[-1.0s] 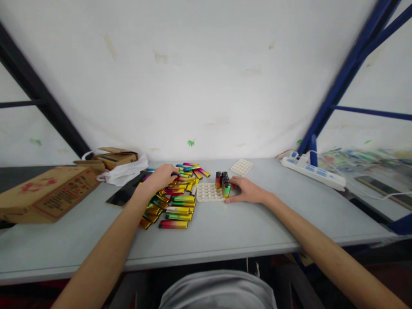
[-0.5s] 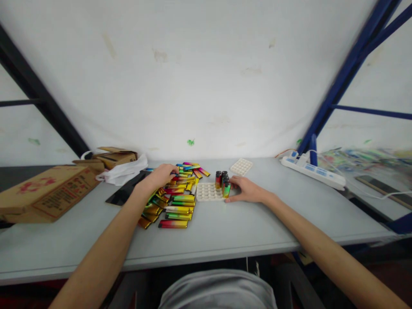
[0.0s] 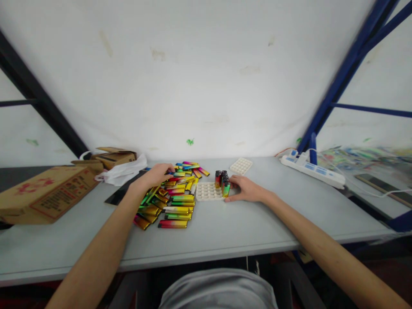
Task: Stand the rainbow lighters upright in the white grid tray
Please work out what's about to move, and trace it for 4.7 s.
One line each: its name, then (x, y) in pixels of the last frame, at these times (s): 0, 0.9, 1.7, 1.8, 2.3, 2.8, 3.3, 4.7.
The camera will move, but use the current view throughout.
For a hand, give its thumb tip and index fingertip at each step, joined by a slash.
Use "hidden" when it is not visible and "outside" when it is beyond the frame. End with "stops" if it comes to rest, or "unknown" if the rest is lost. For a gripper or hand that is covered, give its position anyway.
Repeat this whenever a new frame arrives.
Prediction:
blue and gold lighter: (169, 172) (197, 172) (203, 175) (208, 180) (217, 184) stops
left hand: (174, 177)/(175, 175) (200, 160)/(202, 174) (208, 169)/(209, 171) (212, 173)/(212, 174) (217, 181)/(220, 179) (219, 182)/(223, 179) (203, 172)/(204, 160) (203, 165)/(202, 174)

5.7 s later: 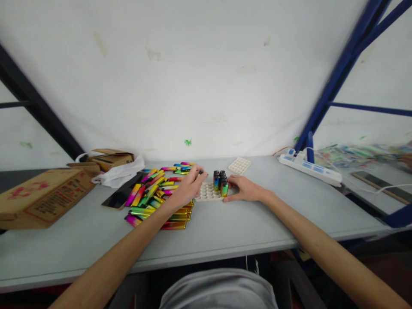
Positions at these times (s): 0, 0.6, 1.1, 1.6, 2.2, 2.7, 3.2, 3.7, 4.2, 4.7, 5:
silver and gold lighter: (198, 177) (215, 188) (218, 188) (217, 186) (217, 186) (217, 186) (217, 186) (217, 186) (217, 186) hidden hidden
blue and gold lighter: hidden hidden hidden hidden (182, 168) (188, 167) (193, 173) (193, 176) (210, 182) (218, 189) (218, 189)
left hand: (208, 172)/(204, 176) (218, 187)/(219, 183) (223, 186)/(218, 184) (187, 170)/(189, 169) (186, 171)/(187, 166) (194, 163)/(192, 154) (197, 161)/(201, 170) (196, 167)/(193, 179) (214, 178)/(214, 179) (219, 190)/(223, 183) (220, 192)/(223, 180)

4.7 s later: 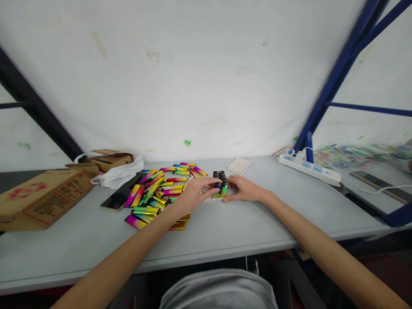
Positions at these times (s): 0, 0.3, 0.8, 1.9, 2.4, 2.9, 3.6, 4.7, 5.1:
magenta and gold lighter: (201, 172) (201, 172) (201, 172) (198, 174) (193, 164) (196, 169) (196, 177) (208, 179) (209, 179)
left hand: (218, 190)/(222, 184) (220, 192)/(222, 180) (189, 170)/(192, 168) (195, 179)/(200, 175) (196, 164)/(193, 163) (202, 172)/(201, 166) (197, 169)/(198, 179) (211, 179)/(213, 179) (203, 179)/(208, 174)

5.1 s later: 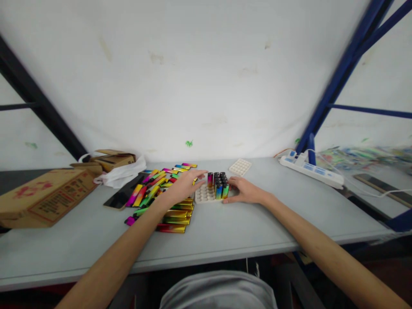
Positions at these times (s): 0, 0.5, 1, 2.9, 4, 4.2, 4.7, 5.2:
red and gold lighter: hidden hidden (194, 179) (192, 176) (210, 182) stops
left hand: (204, 180)/(209, 175) (191, 178)/(197, 176) (191, 178)/(196, 179) (202, 170)/(196, 181) (211, 182)/(214, 178) (211, 182)/(217, 175) (203, 176)/(206, 168) (182, 174)/(185, 172)

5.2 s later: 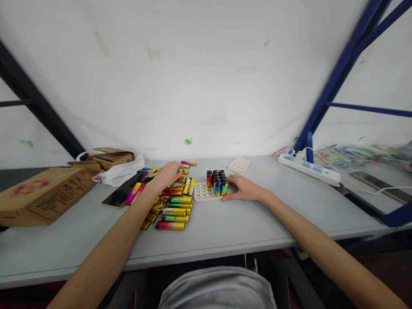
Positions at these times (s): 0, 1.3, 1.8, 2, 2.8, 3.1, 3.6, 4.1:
copper and gold lighter: (181, 171) (193, 170) (192, 175) (192, 175) (201, 178) (208, 181) (210, 183) (210, 184)
left hand: (181, 172)/(185, 170) (202, 165)/(196, 174) (196, 166)/(193, 179) (197, 165)/(195, 179) (206, 171)/(205, 175) (210, 178)/(211, 175) (211, 180)/(212, 176) (211, 182)/(212, 180)

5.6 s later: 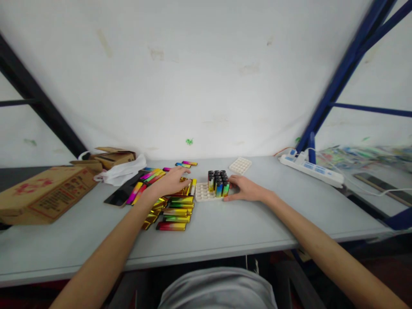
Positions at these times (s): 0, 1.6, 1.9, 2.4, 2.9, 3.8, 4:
silver and gold lighter: (193, 186) (192, 174) (192, 175) (192, 174) (197, 174) (211, 186) (211, 186)
left hand: (191, 181)/(191, 176) (199, 171)/(193, 181) (201, 172)/(195, 181) (200, 171)/(192, 181) (207, 172)/(200, 173) (215, 187)/(217, 180) (215, 188)/(217, 175)

